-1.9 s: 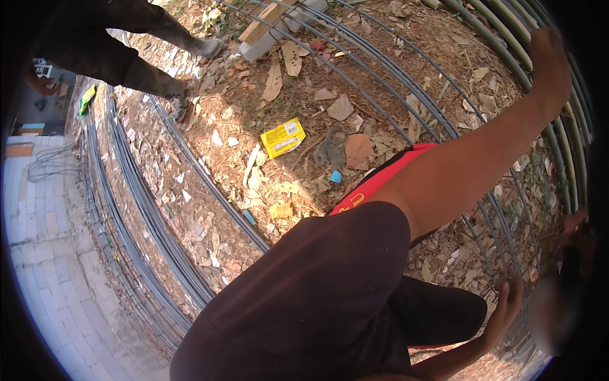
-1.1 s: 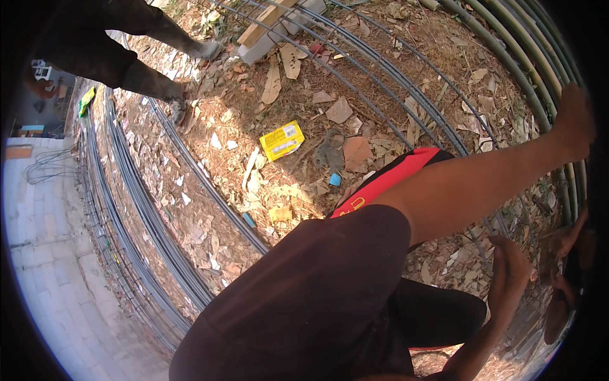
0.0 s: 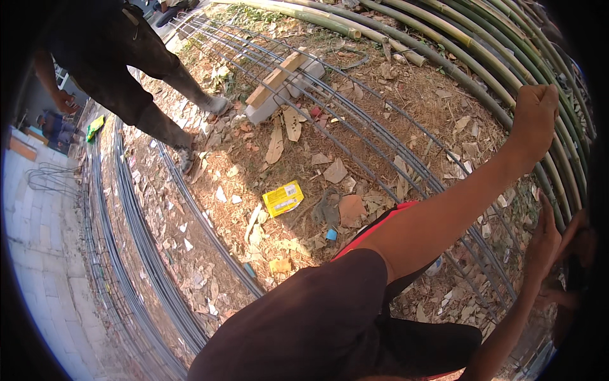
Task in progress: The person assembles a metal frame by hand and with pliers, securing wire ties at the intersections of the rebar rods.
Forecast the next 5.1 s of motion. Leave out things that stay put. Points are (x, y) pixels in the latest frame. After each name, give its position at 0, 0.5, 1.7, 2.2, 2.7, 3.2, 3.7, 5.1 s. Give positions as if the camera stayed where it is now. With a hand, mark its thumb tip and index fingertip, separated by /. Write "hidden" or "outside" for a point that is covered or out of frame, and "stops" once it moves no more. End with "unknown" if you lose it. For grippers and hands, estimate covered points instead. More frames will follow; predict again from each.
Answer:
short piece of thin tie wire: (546, 133) (547, 177) (515, 76) (541, 176) (527, 95) (520, 78) (522, 76) (532, 108)
left hand: (544, 81)/(543, 112) (561, 142)/(559, 176) (515, 80)/(516, 115) (548, 144)/(543, 162) (527, 97)/(527, 138) (516, 78)/(522, 119) (518, 78)/(522, 117) (531, 108)/(528, 145)
right hand: (538, 217)/(540, 201) (528, 224)/(527, 212) (494, 247)/(489, 250) (520, 230)/(512, 230) (535, 229)/(533, 227) (512, 232)/(513, 223) (527, 248)/(527, 231) (513, 229)/(510, 229)

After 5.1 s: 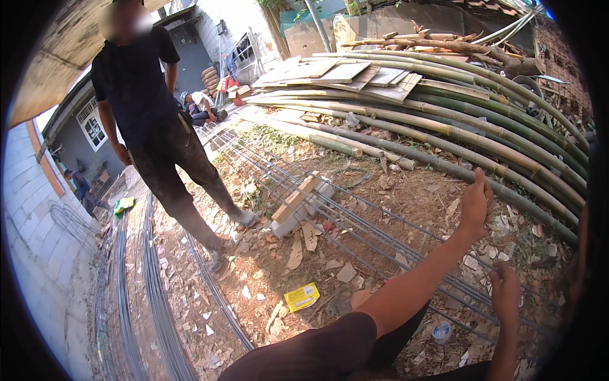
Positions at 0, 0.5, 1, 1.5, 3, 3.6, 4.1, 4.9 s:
short piece of thin tie wire: (478, 169) (440, 169) (454, 159) (442, 169) (443, 154) (455, 168) (460, 154) hidden
left hand: (477, 169)/(482, 198) (438, 166)/(449, 188) (451, 160)/(457, 188) (440, 169)/(456, 188) (441, 156)/(460, 176) (452, 169)/(477, 190) (455, 160)/(481, 183) (511, 199)/(527, 225)
right hand: (499, 270)/(498, 271) (477, 282)/(479, 282) (469, 287)/(468, 296) (490, 270)/(489, 274) (456, 300)/(452, 302) (493, 268)/(492, 263) (492, 273)/(487, 276) (539, 265)/(537, 255)

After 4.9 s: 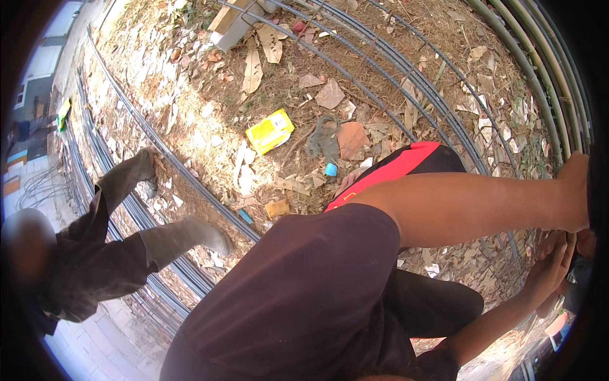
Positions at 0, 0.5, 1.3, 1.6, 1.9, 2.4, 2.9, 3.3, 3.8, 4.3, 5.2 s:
short piece of thin tie wire: hidden hidden (464, 204) (462, 203) (471, 211) (468, 214) (469, 212) (496, 245) (505, 277) (533, 300) (504, 351)
right hand: (563, 243)/(564, 223) (578, 271)/(573, 262) (448, 213)/(440, 207) (459, 208)/(451, 199) (464, 215)/(459, 210) (462, 217)/(460, 210) (463, 216)/(459, 210) (477, 266)/(481, 259) (497, 288)/(498, 277) (511, 321)/(505, 321) (489, 359)/(489, 351)

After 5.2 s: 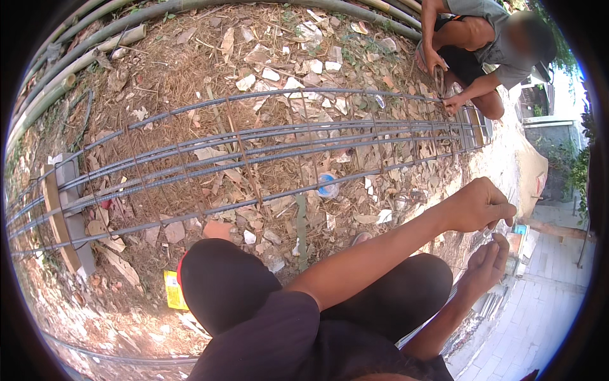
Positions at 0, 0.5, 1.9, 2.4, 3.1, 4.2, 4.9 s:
short piece of thin tie wire: (504, 229) (502, 218) (364, 170) (368, 172) (369, 167) (367, 157) (371, 165)
left hand: (512, 209)/(503, 220) (526, 192)/(512, 200) (369, 164)/(356, 165) (370, 166)/(359, 163) (369, 164)/(362, 166) (369, 171)/(362, 165) (370, 170)/(363, 163)
right hand: (499, 242)/(491, 236) (502, 229)/(498, 214) (369, 186)/(366, 178) (371, 186)/(369, 179) (379, 176)/(377, 173) (371, 156)/(371, 154) (363, 167)/(362, 159)

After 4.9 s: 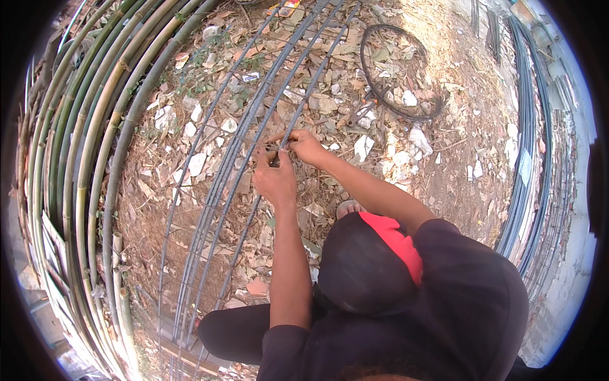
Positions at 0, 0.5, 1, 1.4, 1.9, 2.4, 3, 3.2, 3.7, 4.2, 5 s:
long-handled metal pliers: (362, 107) (362, 107) (362, 107) (362, 107) (362, 107) (362, 107) (362, 107) (362, 107) (362, 107) (362, 107) (335, 147)
short piece of thin tie wire: (283, 143) (279, 155) (288, 153) (285, 160) (283, 153) (281, 155) (283, 157) (281, 165) (281, 166) (274, 154) (274, 154)
left hand: (280, 153)/(271, 154) (278, 154)/(272, 157) (276, 155)/(270, 158) (276, 156)/(271, 159) (275, 154)/(271, 158) (264, 158)/(267, 164) (274, 153)/(271, 156) (274, 155)/(271, 159) (274, 153)/(274, 159) (272, 147)/(276, 154) (282, 139)/(283, 150)
right hand: (283, 149)/(275, 145) (298, 160)/(301, 156) (307, 165)/(305, 159) (300, 177)/(298, 175) (326, 188)/(323, 183) (289, 157)/(285, 162) (289, 165)/(287, 164) (288, 173)/(288, 171) (291, 173)/(291, 183) (369, 110)/(356, 101) (339, 149)/(331, 141)

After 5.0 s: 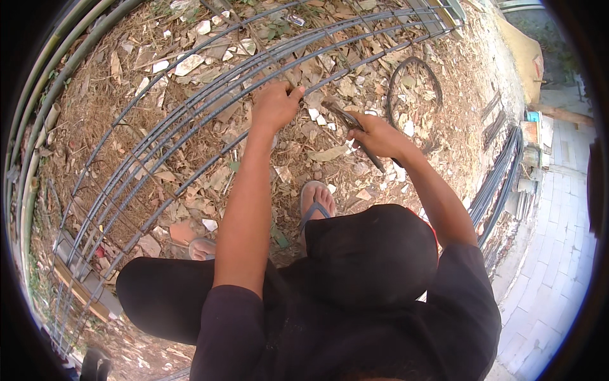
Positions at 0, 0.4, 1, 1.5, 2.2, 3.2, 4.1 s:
long-handled metal pliers: (354, 128) (332, 116) (332, 124) (329, 124) (332, 120) (327, 122) (322, 142)
left hand: (301, 90)/(291, 101) (303, 88)/(290, 98) (294, 90)/(294, 95) (291, 91)/(290, 95) (292, 90)/(291, 98) (291, 90)/(289, 98) (290, 84)/(271, 96)
right hand: (351, 132)/(345, 121) (341, 126)/(331, 105) (328, 133)/(332, 122) (322, 131)/(332, 124) (331, 131)/(340, 113) (339, 133)/(341, 124) (312, 162)/(314, 155)

